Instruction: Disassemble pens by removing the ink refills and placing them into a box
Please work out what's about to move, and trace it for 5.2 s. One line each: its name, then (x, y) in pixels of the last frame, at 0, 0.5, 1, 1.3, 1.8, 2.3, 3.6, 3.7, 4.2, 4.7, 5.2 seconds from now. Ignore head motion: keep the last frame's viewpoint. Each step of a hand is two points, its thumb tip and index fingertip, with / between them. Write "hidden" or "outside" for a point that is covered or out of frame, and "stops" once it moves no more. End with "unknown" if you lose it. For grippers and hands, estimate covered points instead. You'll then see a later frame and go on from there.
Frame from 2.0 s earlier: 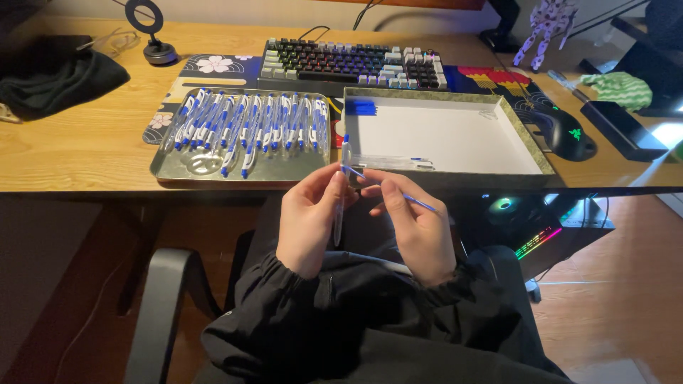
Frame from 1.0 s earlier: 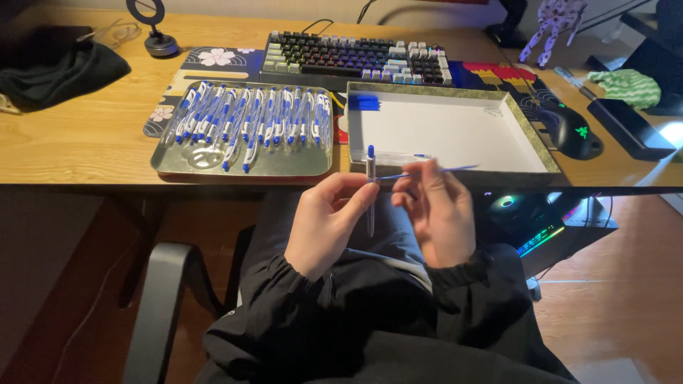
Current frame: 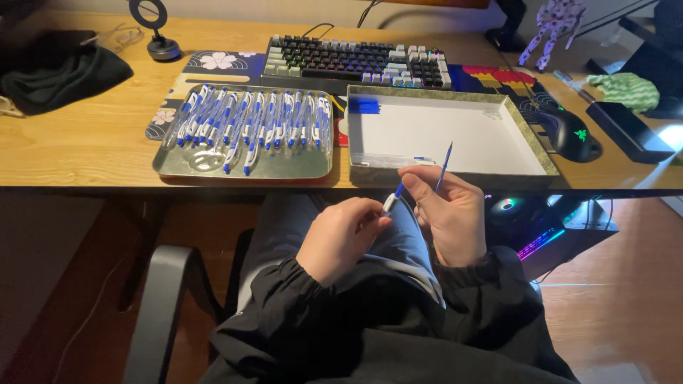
blue ink refill used as a tool: (441, 176) (456, 171) (411, 122) (369, 96) (359, 109) (359, 100) (387, 181) (391, 191) (460, 138) (464, 55) (378, 174)
clear pen barrel with white clip: (384, 211) (388, 222) (385, 214) (382, 210) (383, 212) (380, 213) (355, 193) (356, 188) (395, 152) (419, 63) (359, 188)
blue pen plunger: (400, 189) (409, 186) (405, 108) (391, 109) (373, 109) (360, 109) stops
left hand: (386, 220)/(385, 213) (385, 229)/(394, 226) (380, 227)/(388, 220) (376, 225)/(384, 217) (377, 226)/(384, 220) (376, 226)/(382, 219) (352, 187)/(344, 147) (347, 180)/(333, 142) (350, 175)/(355, 176) (368, 188)/(378, 188) (357, 239)/(354, 217)
right hand: (405, 175)/(401, 169) (423, 167)/(415, 162) (398, 101)/(397, 94) (362, 112)/(364, 108) (368, 129)/(367, 126) (376, 114)/(370, 116) (372, 167)/(367, 167) (371, 198)/(363, 198) (407, 143)/(402, 132) (406, 70)/(391, 78) (353, 187)/(352, 190)

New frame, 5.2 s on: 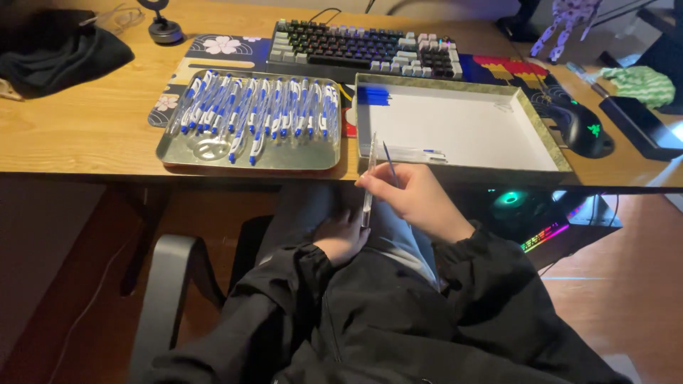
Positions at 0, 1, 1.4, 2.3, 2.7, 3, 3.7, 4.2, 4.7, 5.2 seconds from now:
blue ink refill used as a tool: (391, 167) (471, 81) (462, 81) (444, 81) (457, 74) (422, 106) (437, 108) (421, 127) (542, 51) (518, 80)
clear pen barrel with white clip: (370, 181) (440, 98) (412, 127) (414, 111) (422, 102) (413, 125) (403, 144) stops
blue ink refill: hidden (357, 221) (367, 214) (371, 213) (370, 213) (369, 214) (391, 193) (369, 172) (378, 180) (378, 183)
small metal spring: hidden hidden hidden hidden hidden hidden (407, 179) (379, 146) (512, 76) (505, 106)
left hand: (363, 231)/(360, 209) (359, 218)/(365, 208) (366, 222)/(374, 210) (367, 224)/(374, 213) (366, 225)/(374, 211) (366, 227)/(375, 212) (386, 210)/(399, 183) (372, 182)/(373, 156) (379, 188)/(382, 175) (378, 193)/(382, 177)
right hand: (364, 180)/(363, 183) (424, 100)/(420, 104) (392, 133)/(393, 127) (418, 122)/(396, 111) (423, 98)/(407, 97) (411, 132)/(409, 123) (401, 122)/(401, 143) (385, 149)/(377, 143) (513, 73)/(511, 80) (510, 102)/(515, 107)

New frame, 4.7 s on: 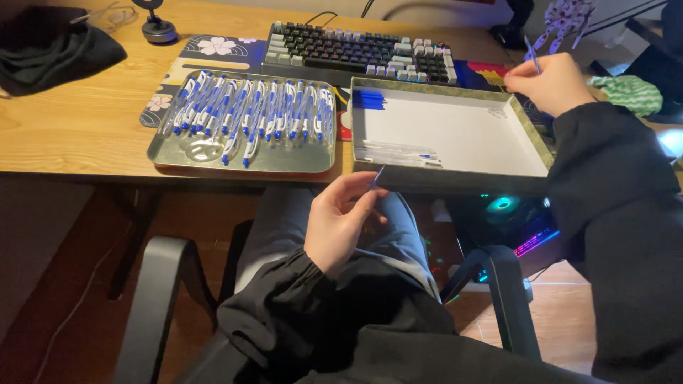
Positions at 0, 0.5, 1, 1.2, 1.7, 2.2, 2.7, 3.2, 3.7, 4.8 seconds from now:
blue ink refill used as a tool: (535, 60) (511, 88) (524, 73) (527, 75) (526, 86) (525, 99) (524, 114) (514, 149) (507, 149) (485, 169)
blue ink refill: (374, 185) (374, 187) (376, 188) (380, 190) (369, 185) (341, 161) (504, 132) (519, 174) hidden hidden
small metal spring: (506, 84) (498, 113) stops
clear pen barrel with white clip: (253, 137) (253, 137) (253, 137) (253, 137) (253, 137) (253, 137) (253, 137) (253, 137) (253, 137) (263, 121)
left hand: (375, 192)/(377, 180) (374, 198)/(377, 182) (374, 200)/(379, 183) (376, 203)/(383, 187) (377, 190)/(372, 186) (360, 166)/(352, 158) (375, 187)/(374, 176) (393, 204)/(395, 194) (384, 201)/(391, 193) (257, 136)/(256, 122)
right hand: (506, 81)/(505, 87) (503, 109)/(508, 114) (514, 86)/(512, 98) (522, 88)/(510, 102) (452, 103)/(441, 112) (373, 178)/(354, 167) (504, 133)/(501, 137) (504, 171)/(501, 173) (494, 155)/(502, 176) (487, 148)/(453, 159)

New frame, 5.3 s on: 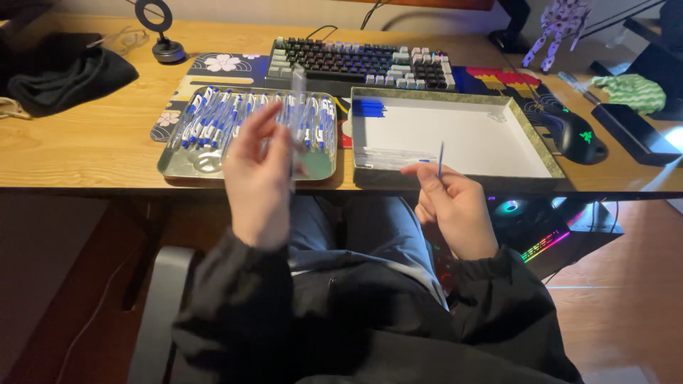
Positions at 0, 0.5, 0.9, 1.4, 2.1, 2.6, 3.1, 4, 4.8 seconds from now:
blue ink refill used as a tool: (440, 169) (448, 164) (460, 162) (428, 166) (406, 203) (424, 181) (417, 167) (495, 161) hidden
clear pen barrel with white clip: (295, 123) (406, 190) (395, 174) (351, 174) (362, 183) (370, 198) (379, 199) (389, 233) (385, 215)
blue pen plunger: hidden hidden (349, 178) (309, 144) (328, 160) (353, 154) (392, 181) (432, 177) (370, 109)
left hand: (288, 129)/(282, 104) (387, 194)/(392, 181) (376, 189)/(376, 165) (333, 159)/(334, 150) (349, 170)/(352, 166) (373, 182)/(370, 170) (391, 209)/(383, 194) (399, 233)/(399, 218) (390, 226)/(391, 209)
right hand: (422, 166)/(404, 174) (421, 163)/(407, 169) (434, 154)/(420, 166) (413, 168)/(394, 184) (377, 191)/(364, 180) (397, 175)/(381, 176) (403, 171)/(387, 182) (444, 151)/(434, 155) (378, 117)/(377, 115)

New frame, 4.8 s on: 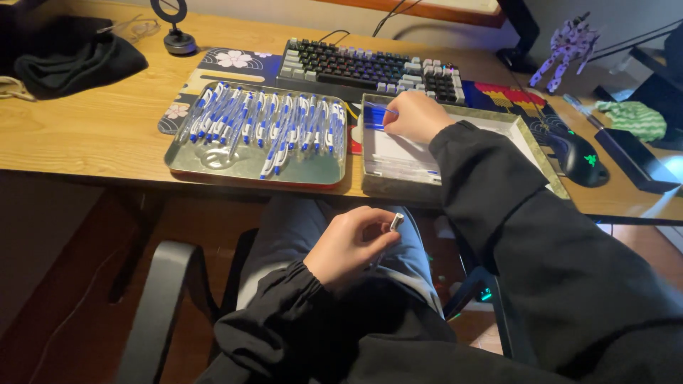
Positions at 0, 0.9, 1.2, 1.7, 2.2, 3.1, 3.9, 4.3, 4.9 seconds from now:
blue ink refill used as a tool: hidden (401, 72) (440, 126) (424, 210) (490, 167) (627, 71) (413, 139) (472, 93) (429, 132)
clear pen barrel with white clip: (393, 227) (377, 227) (392, 221) (399, 201) (456, 181) (564, 71) (439, 173) (456, 101) (430, 148)
blue ink refill: hidden hidden hidden hidden (415, 183) (417, 175) (378, 152) stops
small metal spring: hidden hidden hidden hidden hidden (435, 145) (385, 116) (386, 115) (380, 114)
left hand: (396, 239)/(398, 221) (375, 223)/(382, 201) (364, 195)/(363, 182) (349, 178)/(344, 166) (393, 210)/(392, 205) (398, 218)/(401, 224) (377, 198)/(378, 201) stops
right hand: (387, 129)/(386, 127) (389, 91)/(396, 109) (406, 133)/(406, 162) (393, 220)/(389, 204) (432, 166)/(428, 158) (540, 59)/(519, 49) (403, 155)/(405, 153) (435, 106)/(424, 102) (413, 156)/(418, 143)

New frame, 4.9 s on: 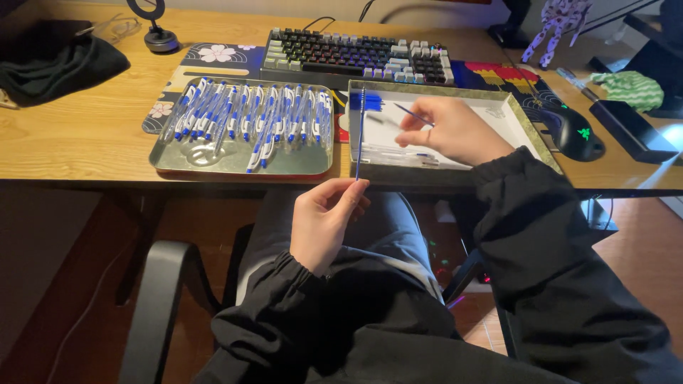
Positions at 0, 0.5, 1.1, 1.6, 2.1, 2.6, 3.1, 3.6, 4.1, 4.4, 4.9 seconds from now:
blue ink refill used as a tool: (415, 115) (397, 130) (391, 128) (415, 91) (492, 57) (500, 90) (491, 61) (499, 97) (505, 132) (487, 133) (514, 152)
clear pen barrel with white clip: (400, 128) (390, 152) stops
blue ink refill: (360, 138) (360, 137) (361, 138) (371, 148) (379, 153) (382, 156) (382, 155) (449, 154) (503, 153) (498, 163) (513, 172)
small metal spring: (363, 99) (362, 97) (364, 98) (382, 110) (470, 84) (498, 113) (479, 137) stops
left hand: (363, 186)/(367, 183) (362, 186)/(367, 182) (363, 187)/(367, 185) (370, 191)/(372, 192) (374, 199)/(378, 207) (376, 202)/(380, 209) (377, 201)/(382, 210) (385, 211)/(396, 205) (393, 223)/(401, 233) (396, 225)/(403, 234) (399, 234)/(406, 243)
right hand: (400, 141)/(404, 127) (389, 160)/(386, 150) (381, 145)/(378, 141) (382, 111)/(376, 121) (472, 80)/(477, 86) (512, 114)/(508, 114) (484, 83)/(481, 94) (413, 97)/(402, 78) (500, 158)/(500, 161) (483, 153)/(483, 154) (514, 177)/(515, 180)

